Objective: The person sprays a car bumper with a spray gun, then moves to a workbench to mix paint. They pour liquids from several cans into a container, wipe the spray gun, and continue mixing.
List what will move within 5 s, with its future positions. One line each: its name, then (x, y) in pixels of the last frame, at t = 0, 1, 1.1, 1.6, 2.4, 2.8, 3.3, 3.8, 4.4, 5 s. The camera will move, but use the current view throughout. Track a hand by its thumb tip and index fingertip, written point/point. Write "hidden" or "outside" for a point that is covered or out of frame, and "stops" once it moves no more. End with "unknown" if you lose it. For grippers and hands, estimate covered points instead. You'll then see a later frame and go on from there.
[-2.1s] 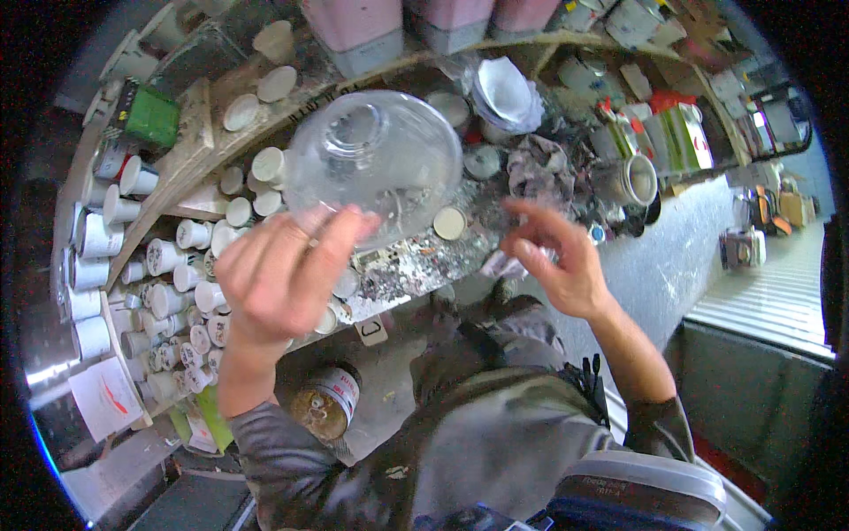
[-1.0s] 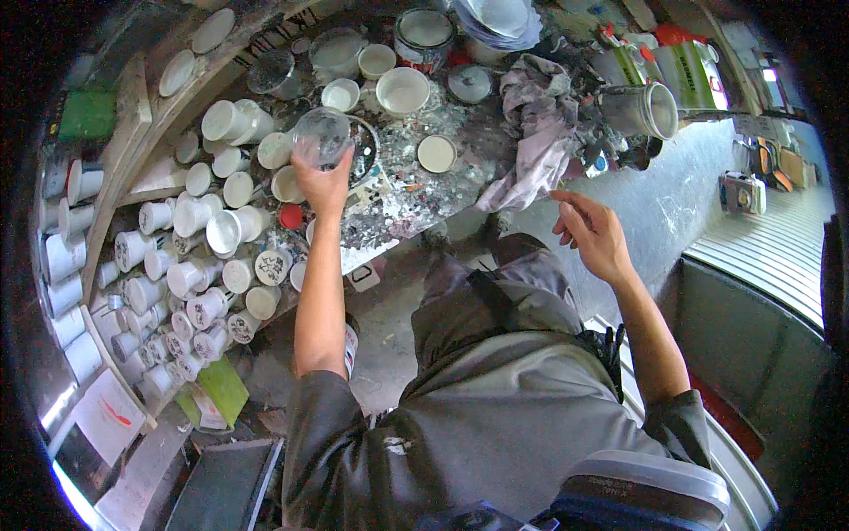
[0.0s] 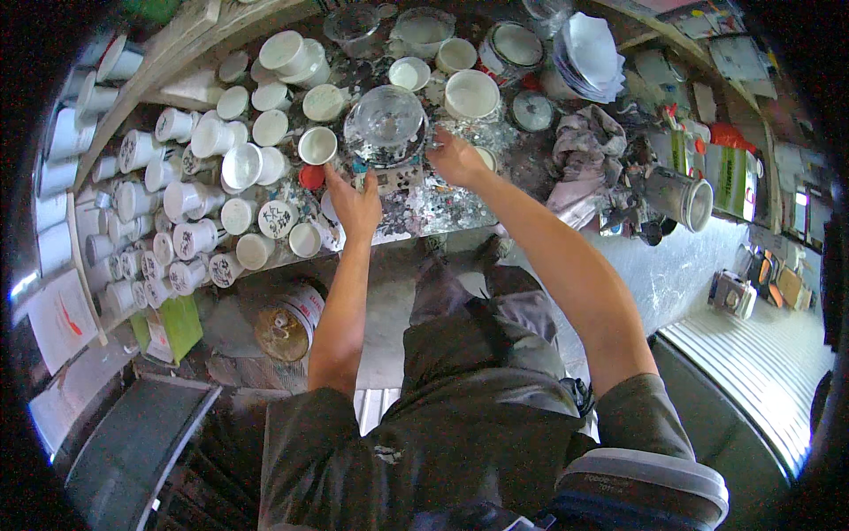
large metal can with white label: hidden hidden hidden hidden hidden (792, 158) (792, 158) (792, 158) (772, 130) (793, 202)
small metal can with yellow cap: hidden hidden hidden hidden hidden (805, 228) (789, 174) (797, 203) (806, 227) (792, 286)
large yellow cap: hidden hidden hidden hidden hidden (809, 165) (809, 165) (809, 165) (792, 128) (815, 202)
left hand: (371, 172)/(328, 162) (383, 190)/(354, 166) (409, 215)/(397, 183) (414, 205)/(397, 173) (549, 299)/(554, 274) (705, 287)/(718, 275) (777, 165)/(790, 148) (778, 184)/(790, 178) (780, 146)/(790, 116) (800, 224)/(806, 199)
right hand: (425, 150)/(429, 130) (429, 173)/(434, 153) (453, 204)/(454, 183) (512, 274)/(512, 256) (588, 328)/(584, 324) (646, 311)/(640, 304) (696, 324)/(693, 318) (759, 253)/(765, 244) (787, 211)/(800, 199) (770, 278)/(790, 267)

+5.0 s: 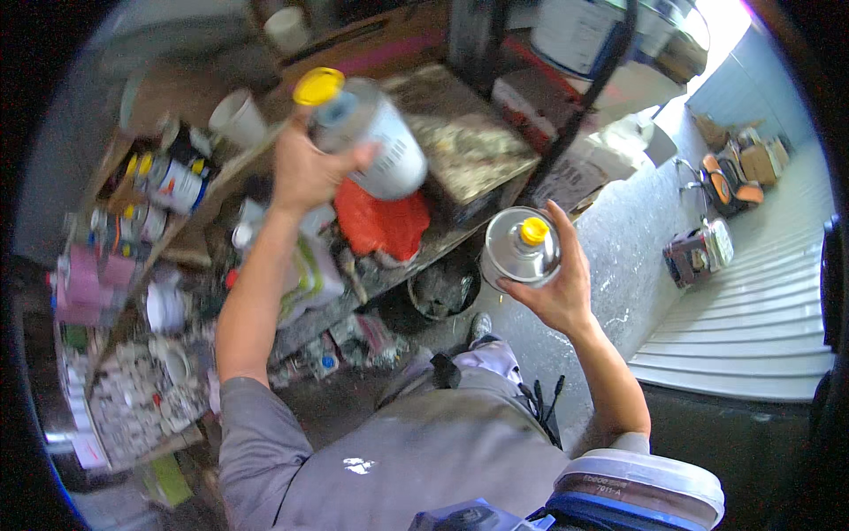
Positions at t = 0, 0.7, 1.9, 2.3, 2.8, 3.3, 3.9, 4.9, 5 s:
large metal can with white label: (371, 137) (262, 494) (174, 452) (160, 449) (156, 419) (149, 394) (157, 369) (152, 355) (152, 355)
small metal can with yellow cap: (521, 248) (307, 448) (197, 370) stops
large yellow cap: (318, 86) (238, 510) (157, 456) hidden hidden hidden (170, 422) stops
left hand: (378, 146)/(346, 102) (281, 503)/(232, 494) (179, 460)/(161, 446) (147, 459)/(141, 446) (128, 418)/(125, 411) (122, 407)/(124, 396) (178, 423)/(169, 416) (201, 439)/(194, 431) (200, 439)/(193, 431)
right hand: (508, 278)/(553, 201) (336, 452)/(301, 402) (200, 456)/(175, 419) (176, 464)/(157, 429) (160, 439)/(140, 405) (154, 417)/(132, 385) (160, 392)/(138, 358) (155, 369)/(131, 351) (156, 369)/(131, 351)

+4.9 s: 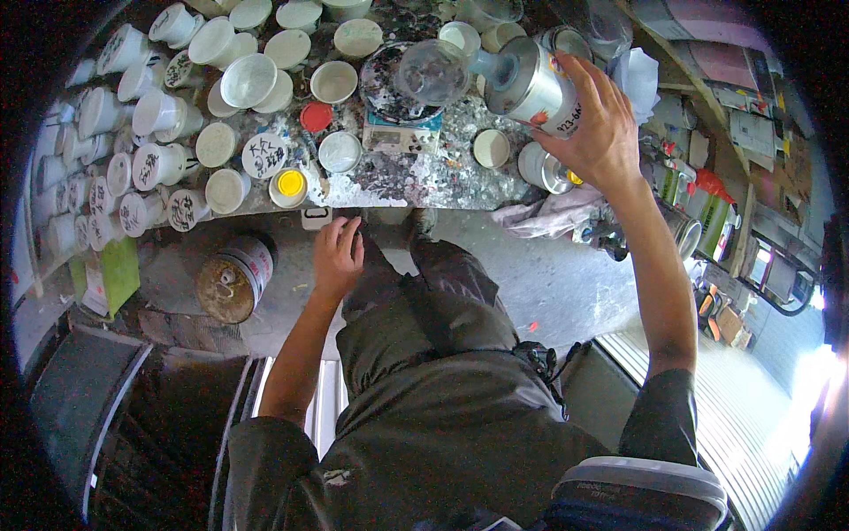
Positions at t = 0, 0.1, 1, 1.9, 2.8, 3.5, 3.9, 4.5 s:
left hand: (359, 237)/(357, 218) (357, 238)/(355, 220) (353, 249)/(352, 229) (353, 254)/(352, 235) stops
right hand: (547, 125)/(560, 52) (548, 125)/(557, 52) (559, 112)/(537, 43) (569, 105)/(539, 34) (567, 120)/(549, 40) (566, 116)/(547, 39) (563, 110)/(542, 38) (563, 107)/(544, 36)

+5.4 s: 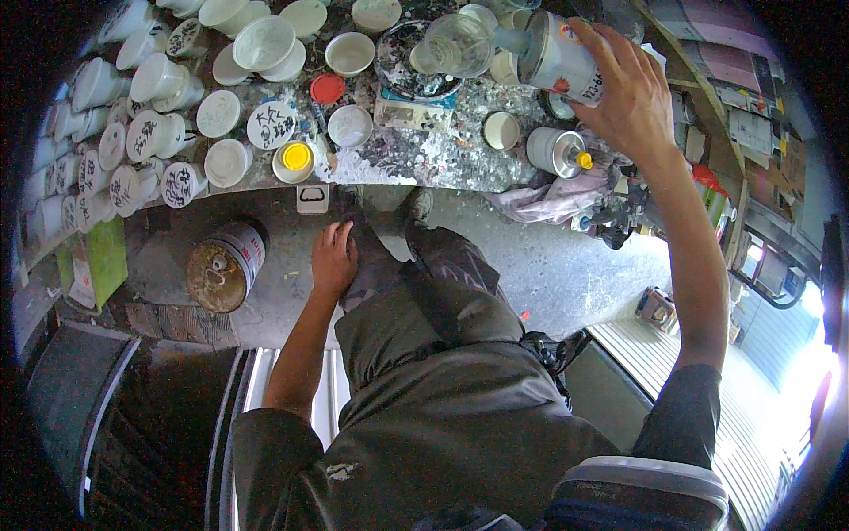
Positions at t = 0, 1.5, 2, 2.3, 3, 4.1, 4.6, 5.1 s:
right hand: (583, 90)/(571, 19) (587, 86)/(572, 12) (589, 85)/(572, 10) (591, 85)/(574, 9) (591, 87)/(574, 9) (592, 87)/(576, 9) (592, 88)/(580, 11) (557, 110)/(613, 43)

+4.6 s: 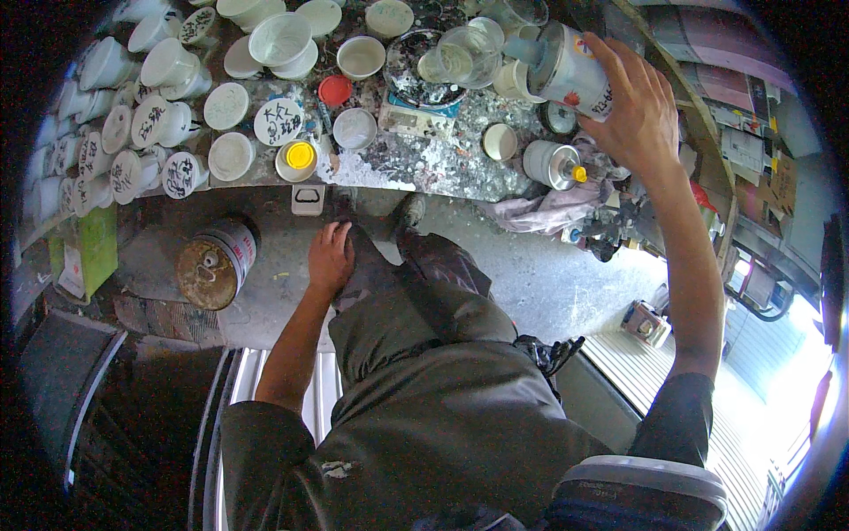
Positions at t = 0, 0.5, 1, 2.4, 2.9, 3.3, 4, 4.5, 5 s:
large metal can with white label: (572, 70) (575, 84) (571, 137) (562, 71) (564, 70) (561, 72) (532, 158) (593, 241) (651, 308)
large yellow cap: (300, 155) (300, 155) (294, 156) (331, 177) (336, 187) (340, 193) (364, 185) (479, 195) (596, 240)
left hand: (348, 242)/(347, 223) (318, 203)/(311, 185) (306, 170)/(291, 157) (335, 185)/(323, 163) (342, 195)/(330, 173) (346, 201)/(334, 179) (344, 172)/(370, 170) (450, 159)/(458, 133) (507, 197)/(529, 137)
right hand: (592, 105)/(588, 31) (558, 125)/(615, 63) (543, 181)/(614, 115) (586, 108)/(565, 39) (585, 103)/(570, 33) (582, 106)/(577, 33) (508, 215)/(572, 122) (527, 239)/(549, 194) (515, 294)/(594, 207)

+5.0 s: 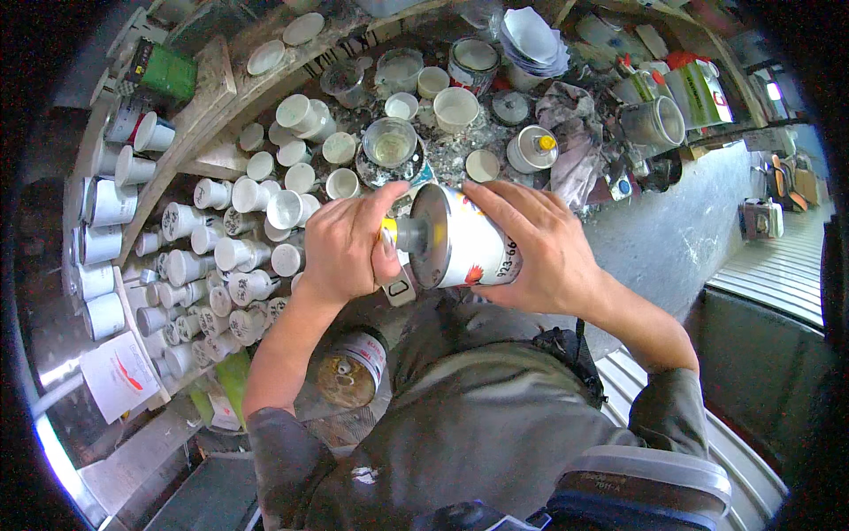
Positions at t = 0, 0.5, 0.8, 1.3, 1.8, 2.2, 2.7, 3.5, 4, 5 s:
large metal can with white label: (464, 238) (445, 267) (421, 256) (385, 251) (346, 214) (214, 17) (222, 30) (239, 9) stops
small metal can with yellow cap: (532, 149) (532, 149) (532, 149) (532, 149) (532, 149) (532, 149) (532, 149) (480, 243) (451, 227) (450, 217)
large yellow cap: (389, 235) (351, 280) (324, 273) (281, 265) (249, 188) (159, 2) (182, 6) outside stops
left hand: (389, 237)/(400, 187) (362, 254)/(386, 201) (336, 245)/(354, 195) (334, 252)/(330, 212) (369, 317)/(269, 160) (230, 19)/(161, 19) (222, 22)/(167, 37) (506, 226)/(495, 173) (478, 220)/(436, 184) (452, 225)/(418, 166)
right hand: (487, 281)/(469, 189) (476, 303)/(444, 205) (458, 283)/(409, 216) (431, 280)/(387, 197) (388, 304)/(383, 151) (493, 205)/(527, 127) (528, 192)/(565, 164) (525, 274)/(490, 172) (488, 274)/(466, 157) (491, 286)/(464, 151)

